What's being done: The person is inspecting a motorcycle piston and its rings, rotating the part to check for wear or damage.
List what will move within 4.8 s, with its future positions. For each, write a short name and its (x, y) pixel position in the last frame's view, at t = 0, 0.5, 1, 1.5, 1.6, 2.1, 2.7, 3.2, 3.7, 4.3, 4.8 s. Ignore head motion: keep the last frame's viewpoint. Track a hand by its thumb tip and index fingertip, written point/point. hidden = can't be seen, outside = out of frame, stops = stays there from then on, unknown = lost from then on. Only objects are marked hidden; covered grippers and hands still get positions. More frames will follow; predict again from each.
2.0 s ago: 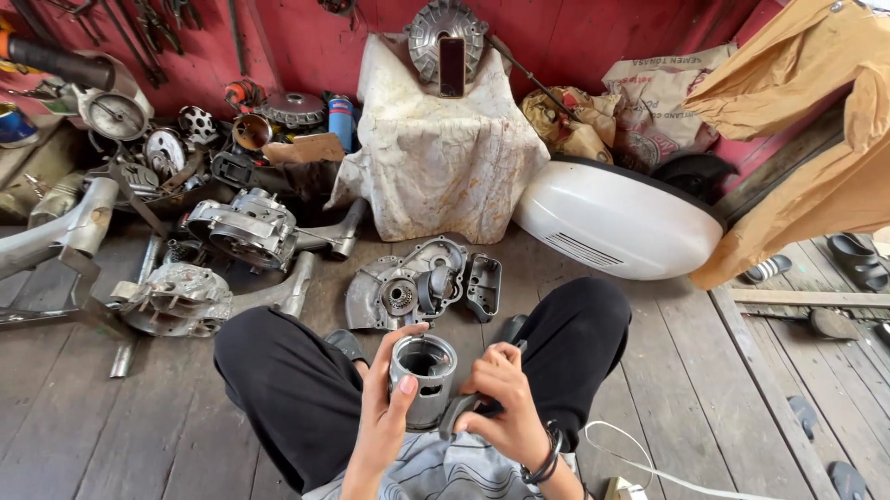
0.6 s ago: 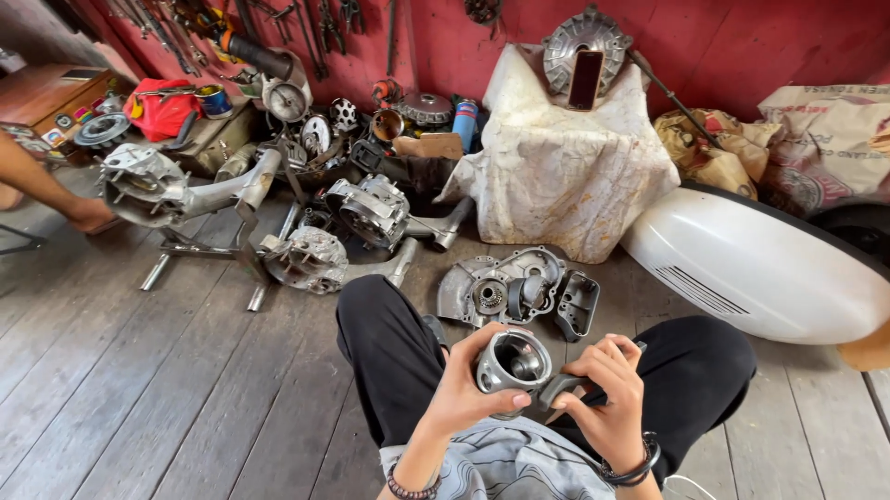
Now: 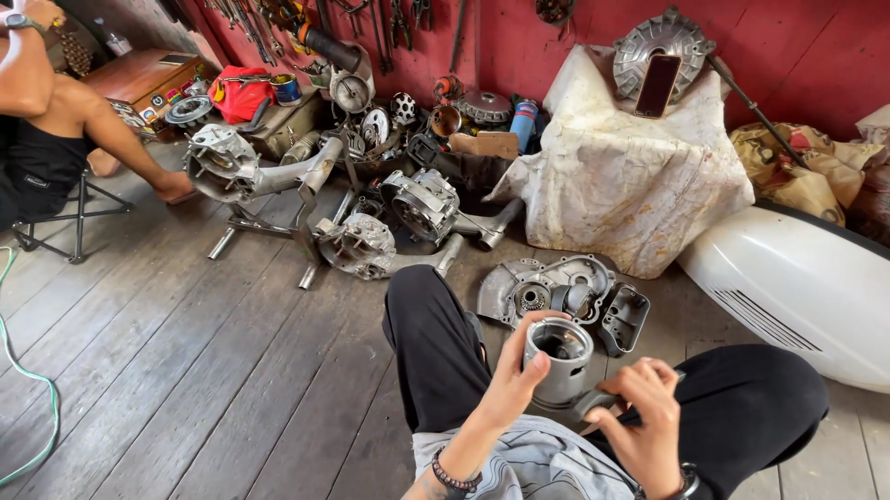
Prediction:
silver metal piston: (558, 360) (573, 369) (565, 358) (567, 362) (568, 360) (571, 364) (574, 363) (570, 371) (568, 372) (574, 369) (576, 373)
dark gray sandpaper strip: (601, 401) (621, 391) (619, 393) (619, 392) (608, 402) (614, 396) (603, 400) (616, 398) (616, 399) (621, 407) (609, 406)
left hand: (547, 356)/(565, 322) (562, 368)/(586, 323) (557, 371)/(572, 318) (565, 378)/(577, 323) (573, 381)/(572, 323) (577, 376)/(575, 328) (565, 363)/(582, 323) (566, 380)/(582, 339) (567, 381)/(579, 341) (572, 378)/(577, 333) (577, 380)/(580, 339)
right hand: (581, 415)/(601, 402) (608, 413)/(622, 400) (595, 409)/(623, 395) (601, 408)/(625, 393) (586, 418)/(612, 401) (596, 412)/(622, 396) (582, 415)/(609, 395) (595, 415)/(623, 398) (599, 416)/(623, 397) (613, 438)/(619, 407) (585, 439)/(616, 408)

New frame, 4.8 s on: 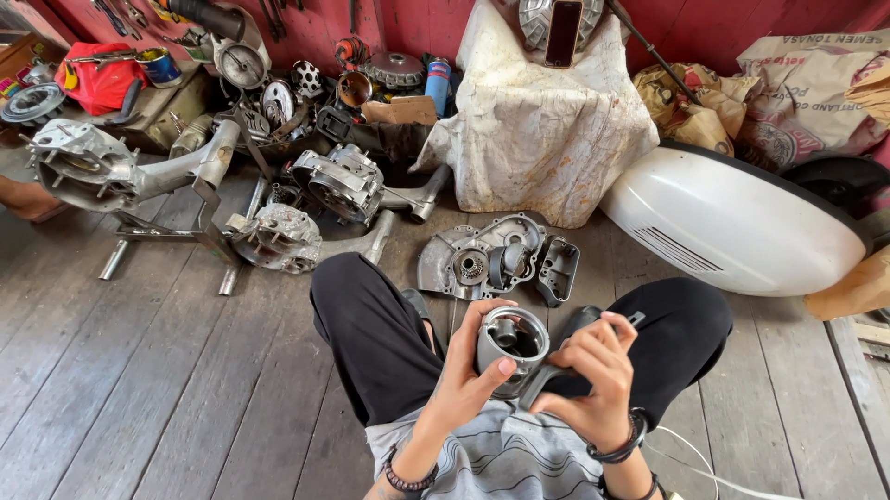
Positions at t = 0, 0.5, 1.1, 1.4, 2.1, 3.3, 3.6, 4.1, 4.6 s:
silver metal piston: (512, 349) (505, 348) (499, 351) (498, 351) (494, 349) (491, 352) (491, 350) (504, 355) (499, 353)
dark gray sandpaper strip: (548, 374) (543, 377) (553, 365) (552, 363) (567, 336) (539, 376) (537, 368) (543, 346) (543, 346)
left hand: (512, 358)/(513, 311) (503, 357)/(508, 312) (491, 357)/(505, 314) (489, 354)/(506, 315) (455, 338)/(515, 307) (512, 396)/(483, 314) (522, 394)/(482, 313) (533, 399)/(499, 319) (529, 394)/(493, 315)
right hand: (527, 413)/(555, 373) (522, 414)/(553, 372) (533, 397)/(559, 359) (533, 395)/(558, 358) (577, 356)/(569, 344) (542, 382)/(537, 346) (542, 376)/(527, 345) (550, 352)/(535, 322) (549, 353)/(537, 322)

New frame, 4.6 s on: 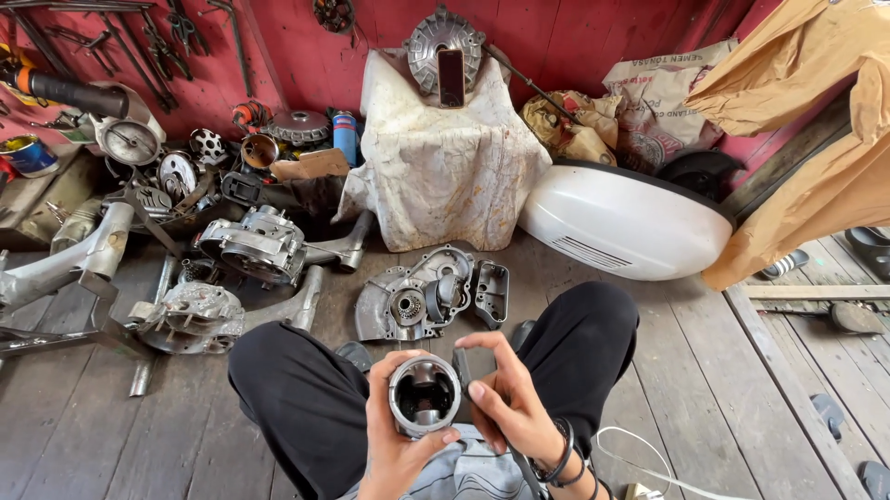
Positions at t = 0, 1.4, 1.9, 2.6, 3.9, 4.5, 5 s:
dark gray sandpaper strip: (466, 378) (466, 377) (467, 378) (464, 381) (468, 390) (462, 400) (468, 388)
left hand: (458, 430)/(413, 358) (446, 420)/(402, 351) (450, 435)/(414, 356) (444, 430)/(404, 355) (391, 412)/(437, 365) (390, 410)/(426, 359) (396, 415)/(433, 369)
right hand: (471, 384)/(457, 354) (467, 389)/(457, 357) (469, 382)/(460, 349) (467, 386)/(456, 353) (473, 406)/(474, 368) (467, 413)/(466, 375) (474, 402)/(473, 364)

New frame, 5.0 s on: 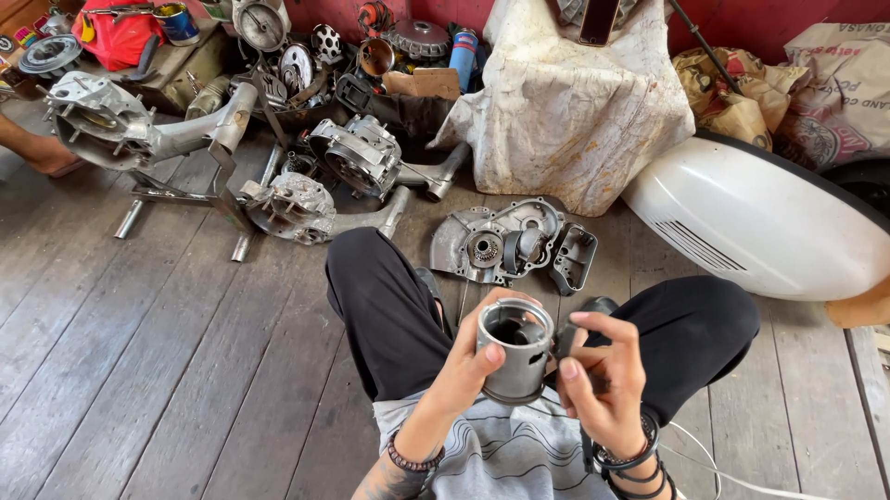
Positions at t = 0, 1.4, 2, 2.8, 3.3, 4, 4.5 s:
silver metal piston: (513, 349) (505, 336) (516, 350) (516, 352) (502, 337) (497, 331) (501, 325)
dark gray sandpaper strip: (565, 344) (549, 354) (569, 342) (568, 347) (548, 353) (528, 372) (522, 365)
left hand: (500, 347)/(534, 315) (490, 327)/(523, 308) (503, 344)/(537, 317) (505, 344)/(539, 319) (488, 329)/(519, 300) (500, 328)/(511, 298) (514, 336)/(503, 287)
right hand: (569, 360)/(575, 323) (552, 371)/(558, 336) (572, 357)/(584, 321) (573, 364)/(582, 328) (552, 372)/(556, 334) (529, 379)/(536, 369) (533, 370)/(540, 367)

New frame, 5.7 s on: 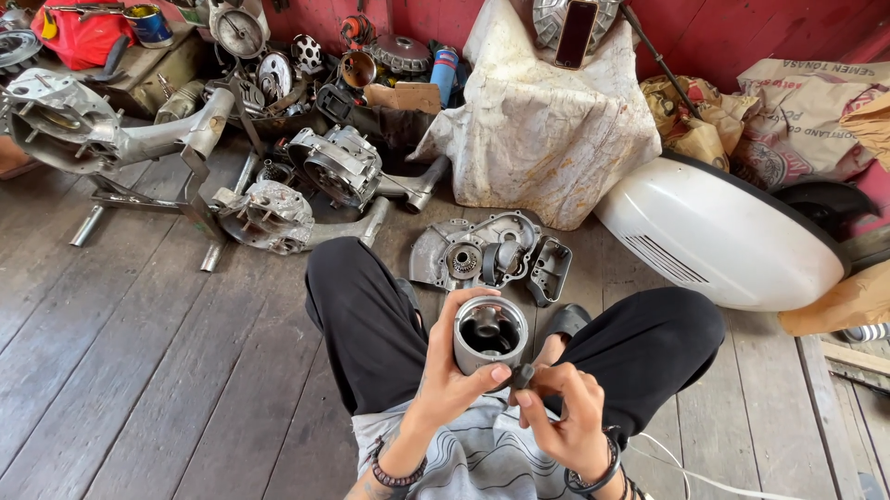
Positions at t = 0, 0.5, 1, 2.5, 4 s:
silver metal piston: (489, 337) (488, 335) (492, 228) (530, 129) (537, 145)
dark gray sandpaper strip: (523, 378) (527, 364) (530, 251) (573, 152) (580, 149)
left hand: (509, 366)/(492, 300) (504, 361)/(491, 298) (506, 233)/(496, 194) (543, 118)/(538, 113) (542, 136)/(547, 131)
right hand: (524, 389)/(531, 390) (528, 377)/(538, 382) (534, 257)/(531, 244) (551, 166)/(580, 147) (556, 162)/(576, 150)

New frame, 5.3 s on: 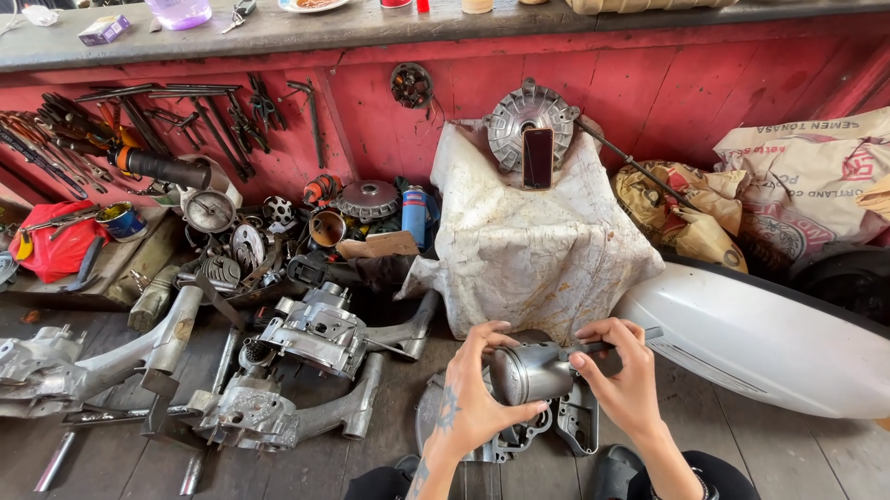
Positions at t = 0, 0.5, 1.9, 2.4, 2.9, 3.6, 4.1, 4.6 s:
silver metal piston: (530, 374) (500, 374) (509, 377) stops
dark gray sandpaper strip: (591, 349) (548, 381) (545, 398) (545, 394) (560, 378) (555, 383) (561, 379) (547, 396)
left hand: (547, 407)/(506, 333) (502, 379)/(514, 331) (517, 384)/(524, 336) stops
right hand: (570, 354)/(577, 342) (533, 412)/(547, 375) (532, 430)/(552, 392) (534, 428)/(554, 387) (545, 403)/(566, 370) (539, 412)/(561, 374) (545, 407)/(566, 372) (532, 429)/(554, 391)

